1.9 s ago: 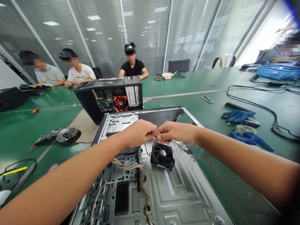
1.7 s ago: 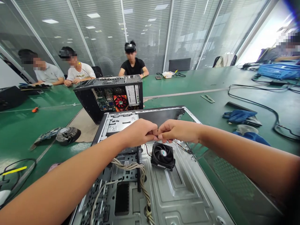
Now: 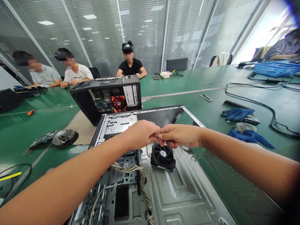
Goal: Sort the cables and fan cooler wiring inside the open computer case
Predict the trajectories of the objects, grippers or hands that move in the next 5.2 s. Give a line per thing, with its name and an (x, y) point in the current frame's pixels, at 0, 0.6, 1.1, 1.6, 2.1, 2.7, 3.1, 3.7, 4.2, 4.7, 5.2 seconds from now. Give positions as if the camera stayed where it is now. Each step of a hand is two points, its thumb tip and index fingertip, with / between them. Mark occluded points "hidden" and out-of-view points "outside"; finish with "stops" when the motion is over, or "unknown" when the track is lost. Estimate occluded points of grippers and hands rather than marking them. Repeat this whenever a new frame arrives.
right hand: (156, 139)/(162, 144) (160, 143)/(163, 143) stops

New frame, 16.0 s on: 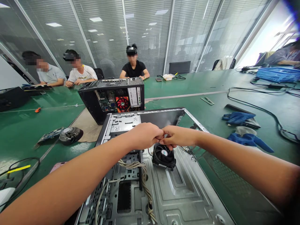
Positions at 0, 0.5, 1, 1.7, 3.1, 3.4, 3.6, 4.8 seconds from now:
right hand: (162, 144)/(163, 145) (161, 143)/(162, 144) (161, 140)/(164, 142) stops

